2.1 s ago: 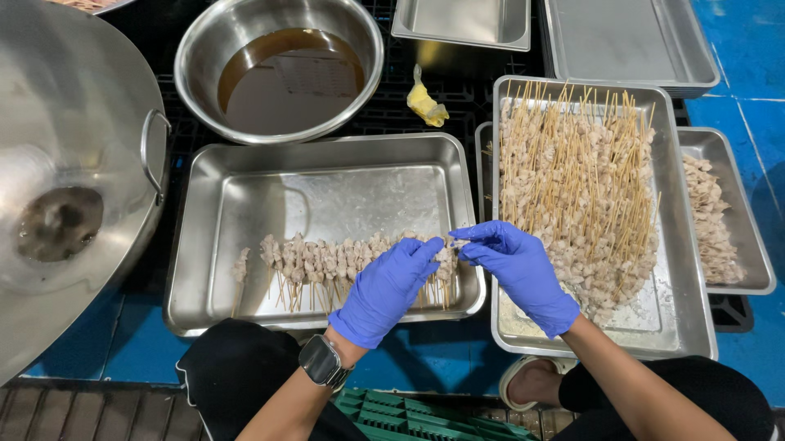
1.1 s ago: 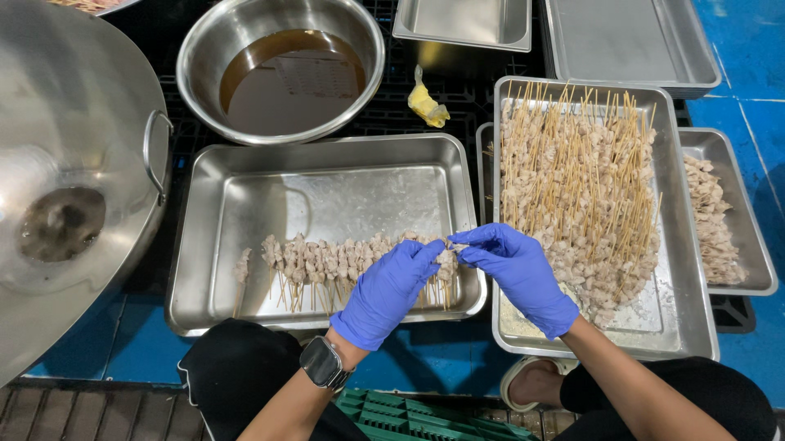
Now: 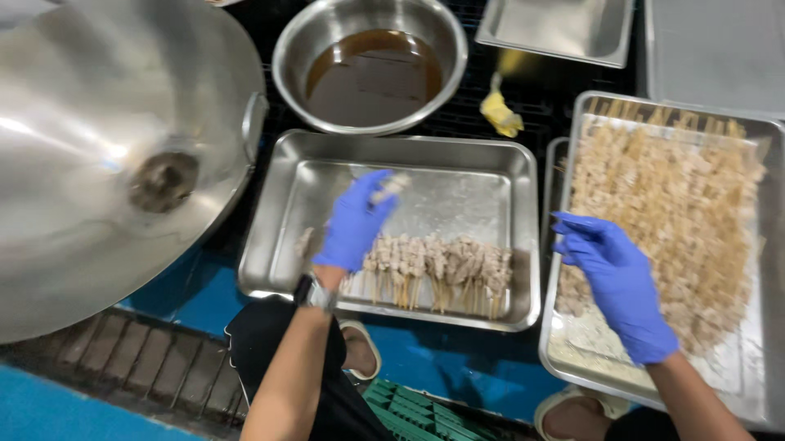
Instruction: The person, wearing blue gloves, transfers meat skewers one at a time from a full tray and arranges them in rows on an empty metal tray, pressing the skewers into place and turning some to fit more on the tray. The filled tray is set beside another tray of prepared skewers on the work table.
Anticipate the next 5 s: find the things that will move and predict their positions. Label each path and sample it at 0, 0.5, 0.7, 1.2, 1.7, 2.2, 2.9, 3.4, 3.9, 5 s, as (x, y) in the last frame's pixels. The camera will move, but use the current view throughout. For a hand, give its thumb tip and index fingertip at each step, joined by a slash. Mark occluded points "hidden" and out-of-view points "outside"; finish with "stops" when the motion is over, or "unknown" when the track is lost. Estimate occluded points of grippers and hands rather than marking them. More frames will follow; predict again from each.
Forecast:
pale meat skewer pair: (389, 187) (277, 251) stops
left hand: (390, 200)/(384, 178) (317, 248)/(306, 247) (342, 260)/(330, 255) (338, 269)/(324, 258) (362, 262)/(356, 239) (347, 246)/(337, 239) (381, 260)/(362, 256) (417, 243)/(404, 235) (429, 247)/(417, 236) (440, 254)/(427, 245)
right hand: (571, 243)/(565, 221) (539, 251)/(530, 241) (537, 246)/(529, 236) (545, 251)/(535, 239) (539, 260)/(531, 251) (566, 244)/(560, 233) (661, 277)/(687, 267) (694, 286)/(694, 292) (699, 291)/(699, 294) (655, 333)/(677, 338)

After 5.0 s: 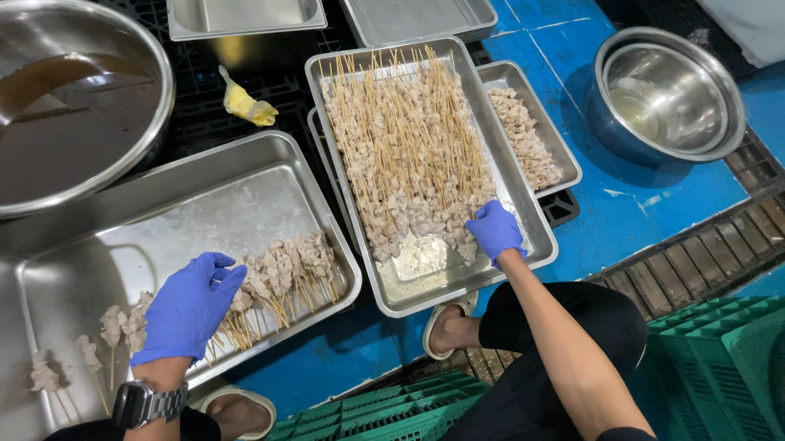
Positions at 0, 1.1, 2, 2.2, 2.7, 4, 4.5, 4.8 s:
pale meat skewer: hidden (448, 219) (394, 215) (312, 230) (166, 315) hidden hidden hidden
small bunch of meat skewers: hidden hidden hidden hidden hidden (390, 204) (305, 190) (239, 228)
left hand: (242, 270)/(228, 269) (242, 272)/(228, 269) (316, 255)/(335, 258) (313, 237)/(333, 238) (215, 313)/(201, 324) (241, 251)/(226, 249) (288, 236)/(315, 232) (228, 225)/(243, 218)
right hand: (468, 224)/(483, 218) (442, 199)/(457, 186) (396, 211)/(392, 201) (327, 257)/(317, 243) (388, 186)/(387, 175) (391, 183)/(392, 186) (346, 210)/(342, 198) (295, 283)/(283, 261)

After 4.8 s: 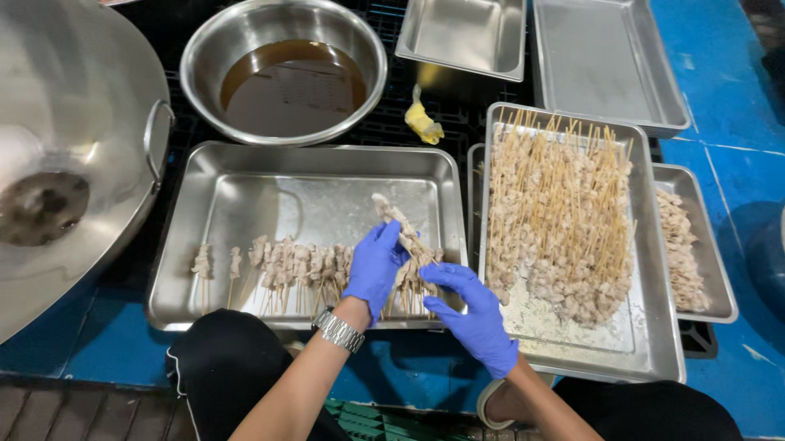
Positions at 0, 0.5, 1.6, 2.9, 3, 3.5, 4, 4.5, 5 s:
small bunch of meat skewers: (404, 233) (445, 253) (442, 268) (432, 257) (435, 257) (438, 256) (433, 259) (393, 222) (221, 258)
left hand: (392, 225)/(402, 223) (440, 270)/(428, 260) (418, 249)/(427, 241) (436, 266)/(429, 240) (439, 266)/(428, 248) (440, 269)/(430, 254) (437, 274)/(429, 261) (393, 236)/(385, 215) (243, 251)/(221, 247)
right hand: (431, 302)/(432, 279) (448, 263)/(443, 254) (457, 250)/(443, 247) (438, 262)/(444, 231) (434, 268)/(433, 236) (437, 263)/(447, 240) (444, 259)/(439, 238) (467, 252)/(460, 239) (477, 266)/(472, 249)

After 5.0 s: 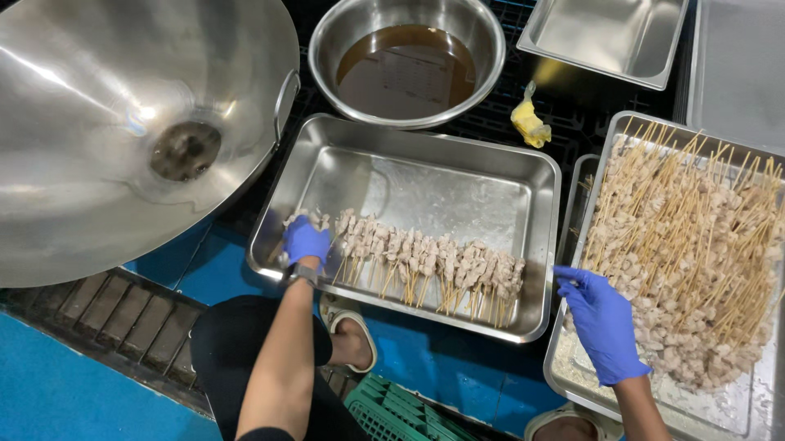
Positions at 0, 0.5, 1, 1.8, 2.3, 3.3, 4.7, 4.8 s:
pale meat skewer: hidden hidden hidden (380, 242) (401, 210) (499, 274) (498, 294) (497, 296)
left hand: (328, 220)/(310, 212) (387, 251)/(377, 245) (376, 234)/(370, 230) (383, 257)/(388, 247) (408, 221)/(404, 211) (485, 288)/(495, 267) (486, 302)/(497, 287) (490, 304)/(499, 289)
right hand: (564, 288)/(561, 269) (550, 284)/(550, 264) (544, 285)/(541, 269) (554, 284)/(551, 273) (549, 276)/(541, 262) (536, 284)/(541, 249) (519, 299)/(513, 284) (518, 300)/(512, 284)

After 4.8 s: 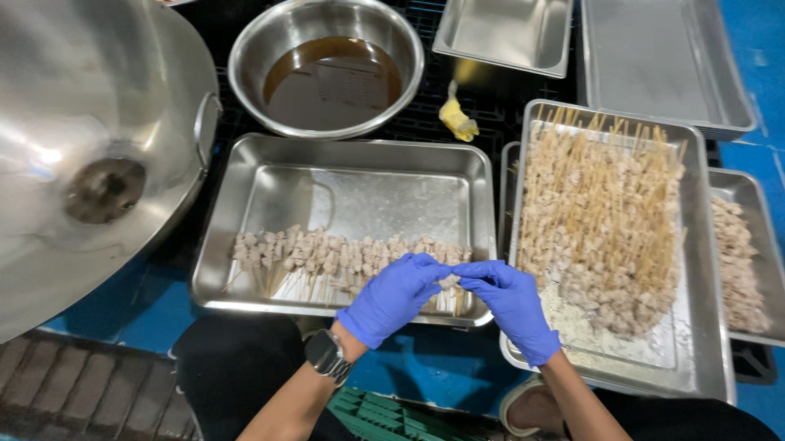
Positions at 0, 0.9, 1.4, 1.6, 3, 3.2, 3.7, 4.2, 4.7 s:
pale meat skewer: (448, 281) (240, 259) (245, 251) (245, 251) hidden hidden hidden hidden hidden
pale meat skewer: hidden hidden hidden (328, 250) (246, 251) stops
left hand: (443, 289)/(449, 274) (254, 261)/(244, 263) (335, 272)/(335, 263) (341, 273)/(339, 267) (265, 255)/(252, 255) (248, 254)/(244, 256) (265, 249)/(256, 255) (275, 255)/(273, 268) (269, 248)/(261, 262)
right hand: (468, 281)/(462, 268) (517, 255)/(510, 245) (507, 259)/(501, 248) (507, 258)/(502, 248) (507, 262)/(502, 252) (517, 255)/(510, 247) (525, 256)/(517, 247) (518, 256)/(511, 246) (515, 257)/(508, 248)

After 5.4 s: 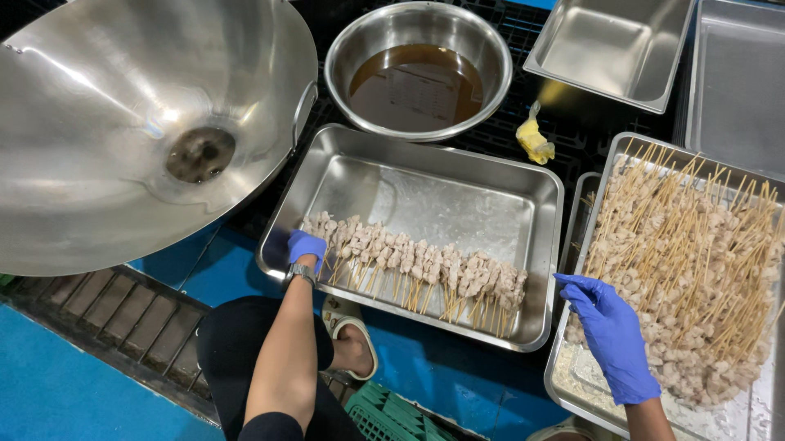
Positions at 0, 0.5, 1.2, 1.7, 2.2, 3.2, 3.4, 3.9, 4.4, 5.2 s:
left hand: (320, 233)/(302, 231) (330, 229)/(321, 229) (309, 244)/(304, 245) (381, 225)/(372, 218) (480, 262)/(468, 248) (512, 274)/(508, 254) (518, 266)/(516, 244) (473, 255)/(467, 236) unknown
right hand: (570, 291)/(564, 280) (566, 289)/(560, 279) (570, 292)/(563, 279) (680, 295)/(675, 280) (635, 292)/(651, 275) (610, 276)/(605, 271) (597, 279)/(601, 268) (590, 281)/(591, 275) (593, 284)/(592, 281) (621, 309)/(618, 301)

